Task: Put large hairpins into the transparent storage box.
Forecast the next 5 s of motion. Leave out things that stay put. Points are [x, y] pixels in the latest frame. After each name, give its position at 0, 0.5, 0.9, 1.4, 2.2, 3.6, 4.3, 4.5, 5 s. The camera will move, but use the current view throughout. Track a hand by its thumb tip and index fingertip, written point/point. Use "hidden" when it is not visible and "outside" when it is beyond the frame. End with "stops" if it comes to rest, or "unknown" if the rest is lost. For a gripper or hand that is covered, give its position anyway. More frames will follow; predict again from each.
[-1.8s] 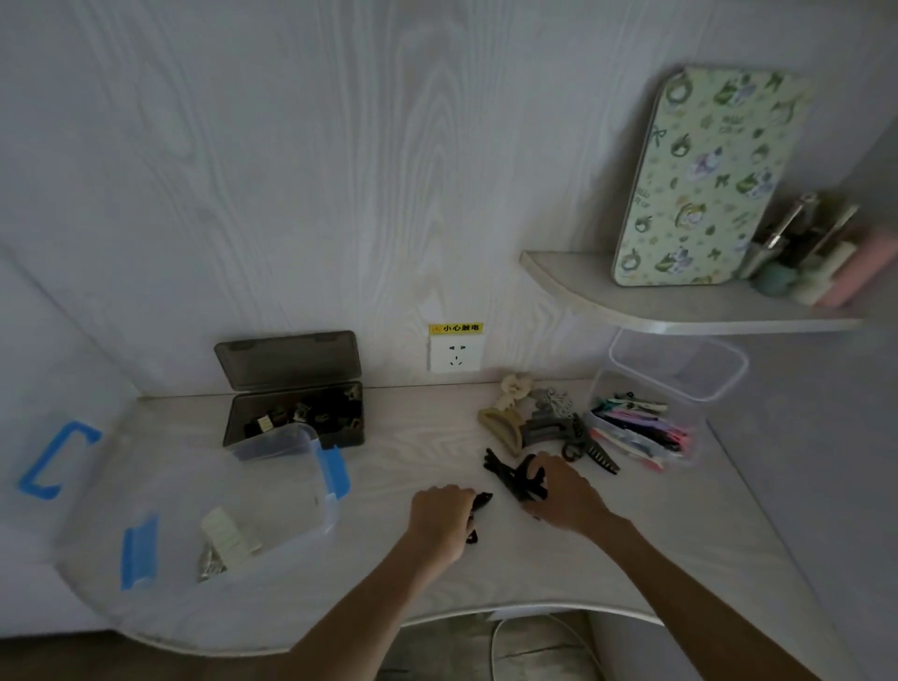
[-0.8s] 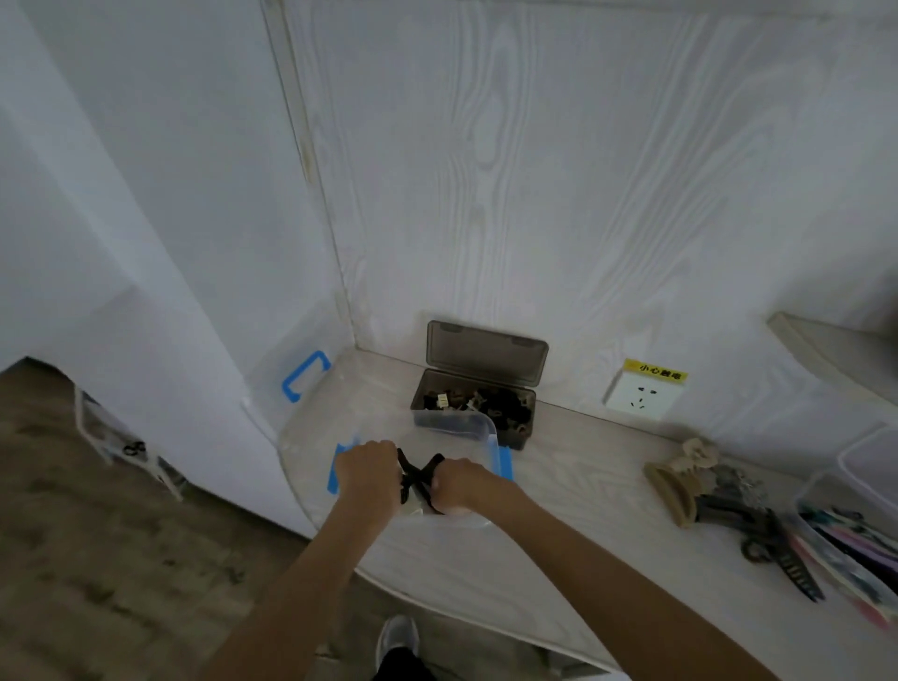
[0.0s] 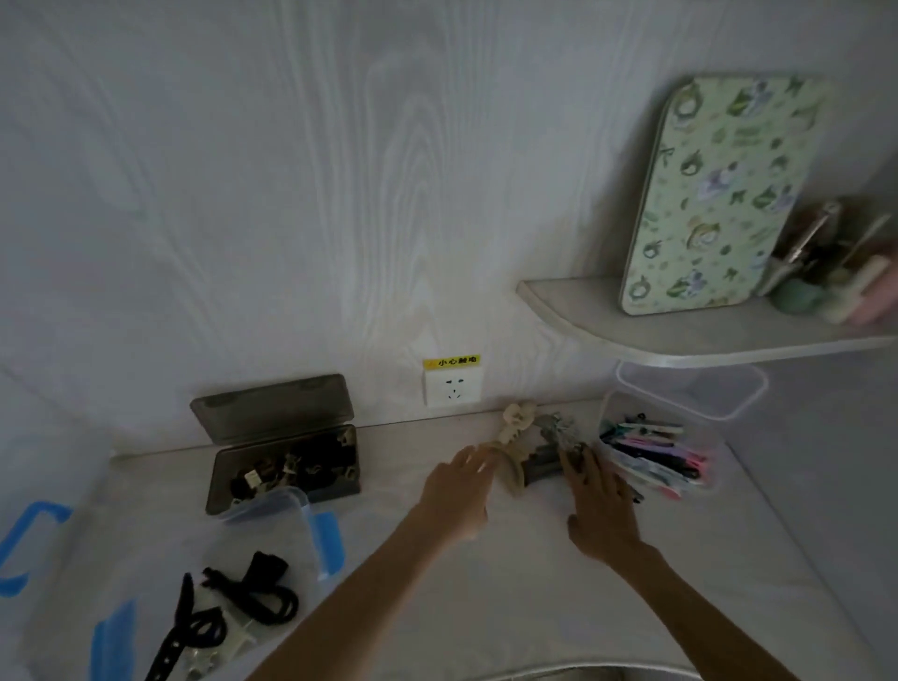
tan claw clip: [507, 466] [476, 496] [450, 522] [210, 612] [258, 601] hidden [272, 579] stops
dark olive looped claw clip: [606, 475] [583, 513] [581, 509] [291, 561] [305, 561] stops
gray rectangular claw clip: [544, 463] [544, 463] [544, 463] [544, 463] [544, 463] [283, 535] [169, 617] [178, 611] [179, 607]
silver metal claw clip: [558, 428] [558, 428] [558, 428] [558, 428] [558, 428] [421, 529] [229, 606] [225, 612] [225, 612]
left hand: [472, 486]/[499, 445] [484, 498]/[499, 464] [455, 522]/[467, 519] [210, 586]/[196, 559] [252, 557]/[232, 543] [286, 552]/[263, 542] [190, 641]/[166, 660] [183, 609]/[134, 634] [487, 483]/[491, 464]
right hand: [571, 510]/[572, 446] [578, 529]/[577, 480] [564, 520]/[572, 490] [244, 568]/[266, 534] [408, 499]/[393, 497] [407, 517]/[405, 506] [241, 585]/[218, 572] [300, 529]/[275, 519] [530, 452]/[518, 405]

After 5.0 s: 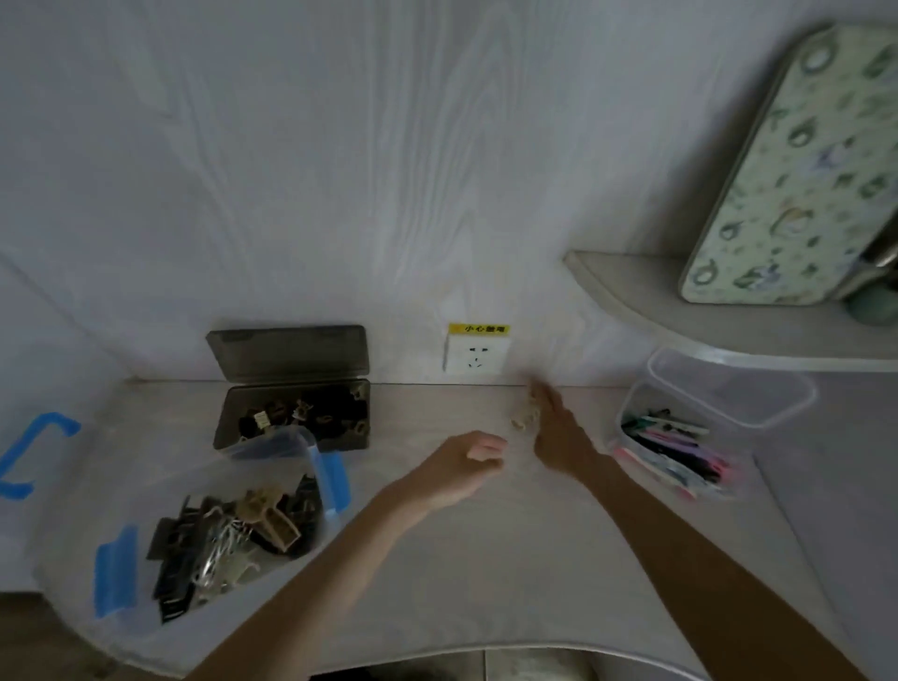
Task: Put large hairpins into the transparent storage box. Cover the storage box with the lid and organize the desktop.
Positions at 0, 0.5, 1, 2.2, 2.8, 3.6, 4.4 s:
cream flower claw clip: [532, 411] [518, 481] [278, 499] [498, 455] stops
clear storage box with blue latches: [222, 534] [222, 534] [222, 534] [465, 474] [478, 459] stops
clear lid with blue handle: [32, 456] [32, 456] [32, 456] [32, 456] [32, 456] [60, 512] [474, 429]
left hand: [500, 458]/[505, 439] [499, 479]/[494, 454] [256, 489]/[266, 467] [450, 517]/[448, 457] [178, 458]/[149, 422] outside [412, 400]/[411, 405]
right hand: [543, 432]/[537, 383] [517, 489]/[527, 468] [255, 502]/[300, 457] [529, 481]/[533, 473] [279, 396]/[266, 385] [117, 441]/[112, 414] [535, 427]/[545, 412]

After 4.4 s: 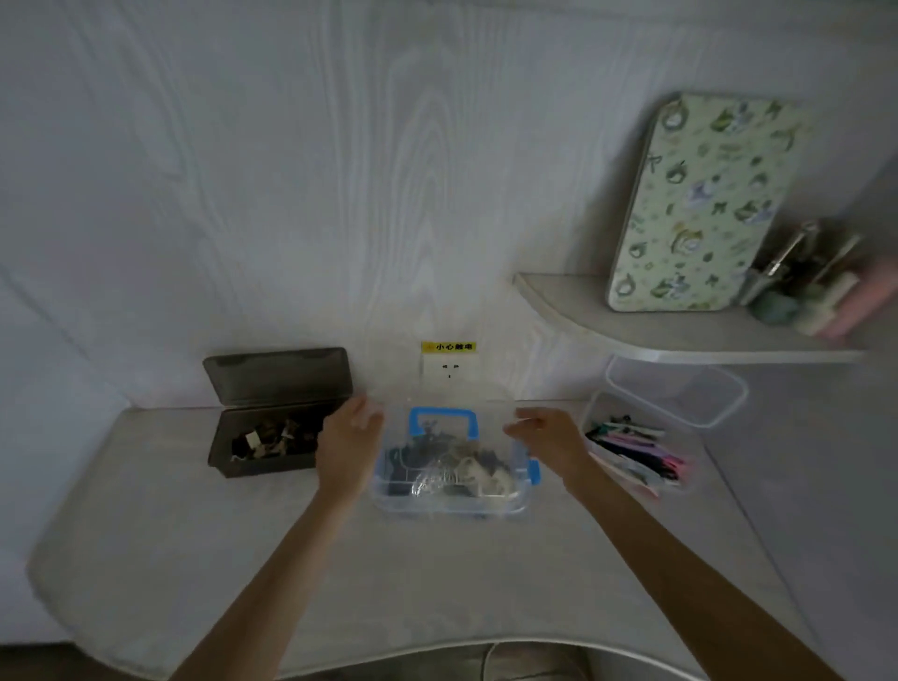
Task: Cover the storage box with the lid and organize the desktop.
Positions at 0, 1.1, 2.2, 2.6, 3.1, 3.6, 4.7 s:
clear storage box with blue latches: [449, 477] [452, 473] [429, 430] stops
clear lid with blue handle: [445, 434] [452, 450] [429, 410] stops
left hand: [386, 406]/[387, 414] [393, 433]/[385, 463] [362, 418]/[356, 408] [364, 416]/[351, 393] [247, 397]/[238, 353] [244, 393]/[248, 361] [239, 491]/[248, 464]
right hand: [500, 430]/[511, 419] [511, 442]/[528, 464] [491, 410]/[494, 409] [490, 413]/[497, 411] [392, 397]/[391, 358] [315, 381]/[313, 347] [326, 476]/[312, 436]

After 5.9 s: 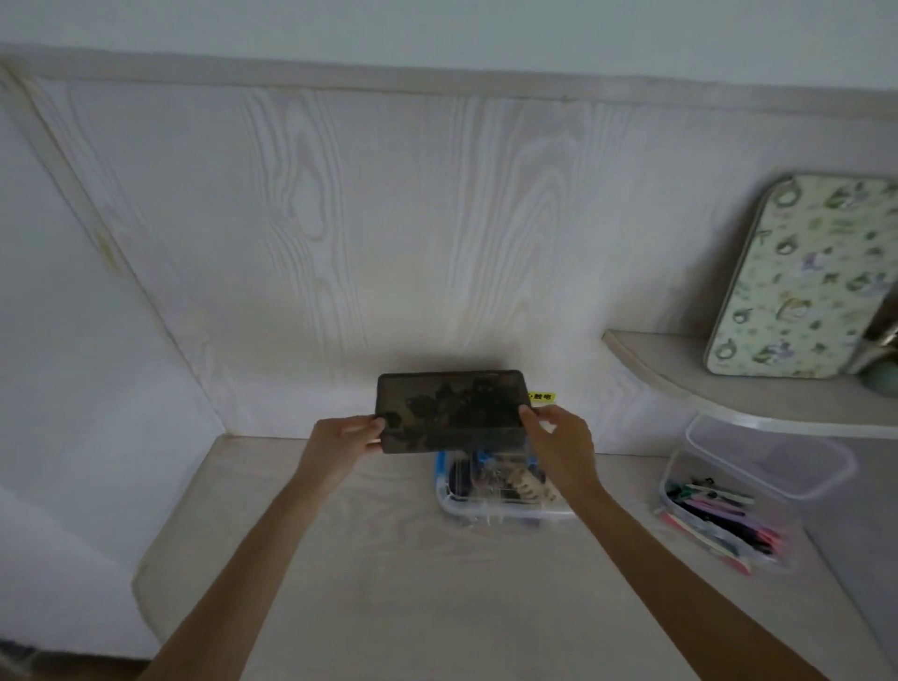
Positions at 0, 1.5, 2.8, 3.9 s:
dark translucent hinged case: [453, 411] [512, 428] stops
small clear hinged box of colorful clips: [725, 515] [737, 512] [728, 506] [632, 466]
left hand: [378, 428]/[380, 429] [691, 477]/[675, 453] [659, 542]/[694, 520] [622, 490]/[623, 476]
right hand: [524, 404]/[523, 415] [817, 529]/[830, 520] [745, 608]/[741, 547] [676, 501]/[652, 471]

